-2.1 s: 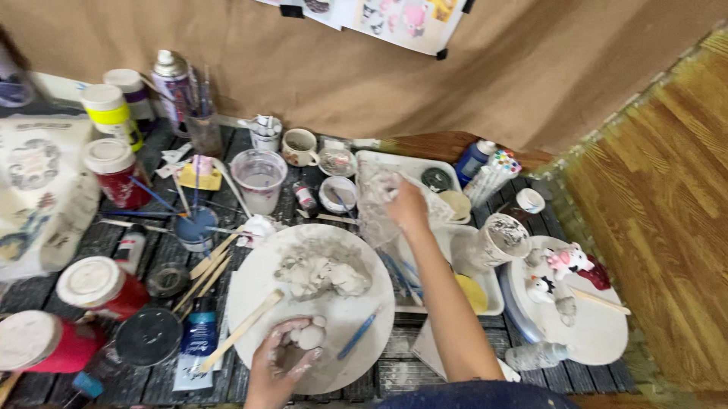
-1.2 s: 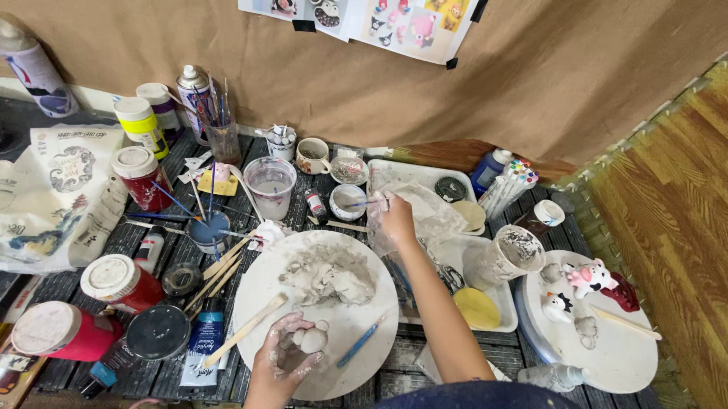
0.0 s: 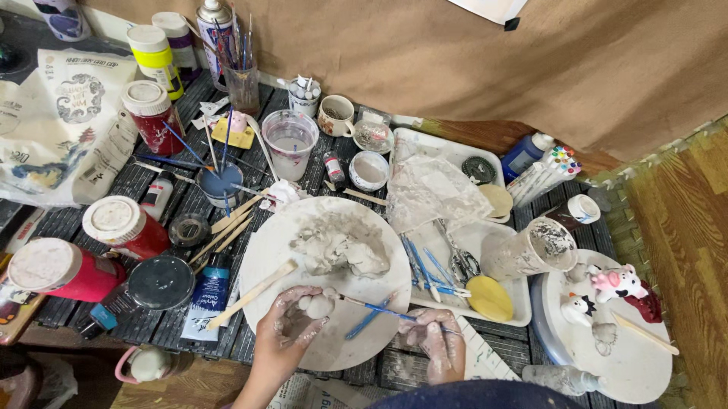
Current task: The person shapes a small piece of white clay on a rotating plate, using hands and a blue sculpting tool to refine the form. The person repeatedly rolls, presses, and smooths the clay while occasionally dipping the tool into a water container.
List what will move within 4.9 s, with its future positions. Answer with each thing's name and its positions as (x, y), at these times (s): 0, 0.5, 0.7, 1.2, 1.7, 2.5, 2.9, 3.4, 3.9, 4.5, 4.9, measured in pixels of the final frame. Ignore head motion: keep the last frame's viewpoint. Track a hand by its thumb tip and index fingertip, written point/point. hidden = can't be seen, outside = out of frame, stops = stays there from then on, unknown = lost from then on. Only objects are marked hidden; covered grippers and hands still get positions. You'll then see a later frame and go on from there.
small white clay figure: (317, 306) (317, 307) (316, 307) (322, 312) (324, 314) (324, 313) (322, 314) (321, 314) (321, 314) (325, 317) (328, 318)
thin blue paintbrush: (392, 312) (385, 313) (398, 309) (362, 293) (342, 296) (381, 288) (394, 330) (404, 320) (397, 322) (408, 320) (407, 318)
left hand: (321, 324)/(313, 291) (321, 324)/(313, 294) (320, 324)/(311, 292) (327, 330)/(318, 300) (326, 333)/(320, 302) (330, 333)/(321, 300) (326, 331)/(316, 301) (326, 331)/(317, 300) (324, 332)/(316, 302) (329, 334)/(322, 305) (328, 335)/(326, 305)
right hand: (431, 325)/(420, 323) (426, 320)/(415, 320) (438, 317)/(426, 317) (357, 318)/(365, 314) (346, 317)/(353, 317) (398, 309)/(391, 302) (433, 333)/(417, 329) (434, 333)/(416, 330) (434, 332)/(416, 330) (447, 327)/(428, 326) (441, 318)/(421, 320)

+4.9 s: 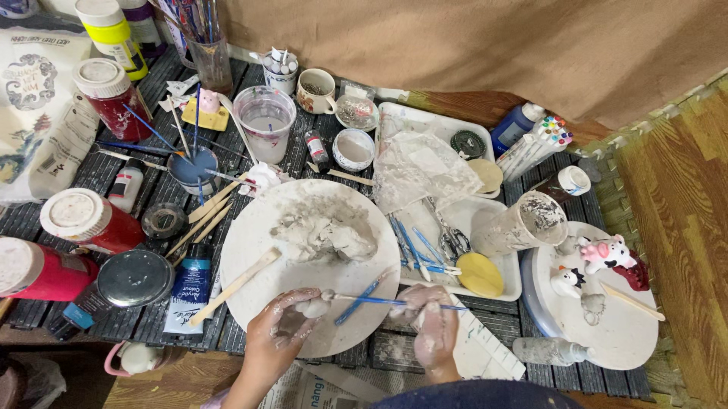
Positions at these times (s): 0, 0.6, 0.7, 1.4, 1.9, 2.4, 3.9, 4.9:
thin blue paintbrush: (396, 302) (393, 312) (386, 320) (391, 307) (393, 291) (391, 299) (395, 302) (389, 311)
left hand: (315, 322)/(312, 293) (313, 321)/(309, 291) (314, 321)/(308, 291) (312, 320)/(310, 297) (313, 326)/(296, 295) (312, 330)/(300, 284) (314, 326)/(317, 300) (319, 328)/(315, 298)
right hand: (430, 301)/(410, 303) (424, 319)/(406, 316) (416, 329)/(398, 323) (422, 309)/(406, 306) (430, 284)/(412, 288) (429, 295)/(411, 296) (424, 296)/(407, 296) (417, 311)/(401, 308)

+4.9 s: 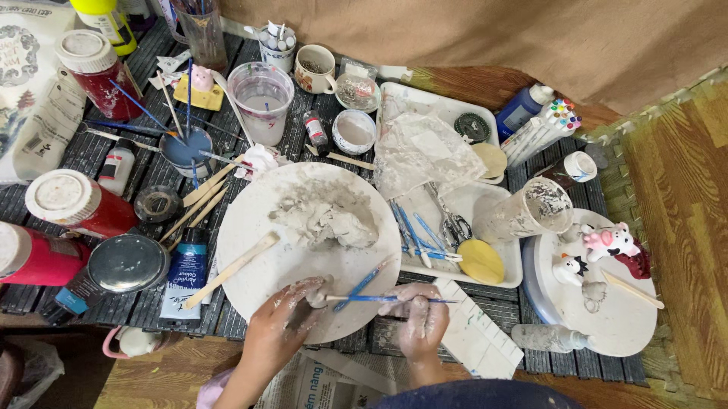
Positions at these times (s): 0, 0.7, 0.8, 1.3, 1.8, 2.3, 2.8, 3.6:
small white clay figure: (316, 298) (318, 298) (318, 301) (313, 300) (299, 304) (287, 313) stops
thin blue paintbrush: (389, 299) (379, 285) (370, 290) (377, 286) (347, 279) (344, 290) (340, 291) (319, 284)
left hand: (317, 314)/(313, 284) (324, 314)/(313, 281) (322, 317)/(316, 284) (316, 320)/(313, 289) (294, 321)/(283, 292) (276, 329)/(271, 307) (276, 330)/(270, 314) (281, 322)/(272, 298)
right hand: (418, 299)/(401, 296) (343, 328)/(350, 321) (334, 327)/(345, 320) (330, 319)/(354, 315) (303, 312)/(320, 297) (290, 320)/(315, 315) (285, 319)/(311, 319) (336, 318)/(328, 320)

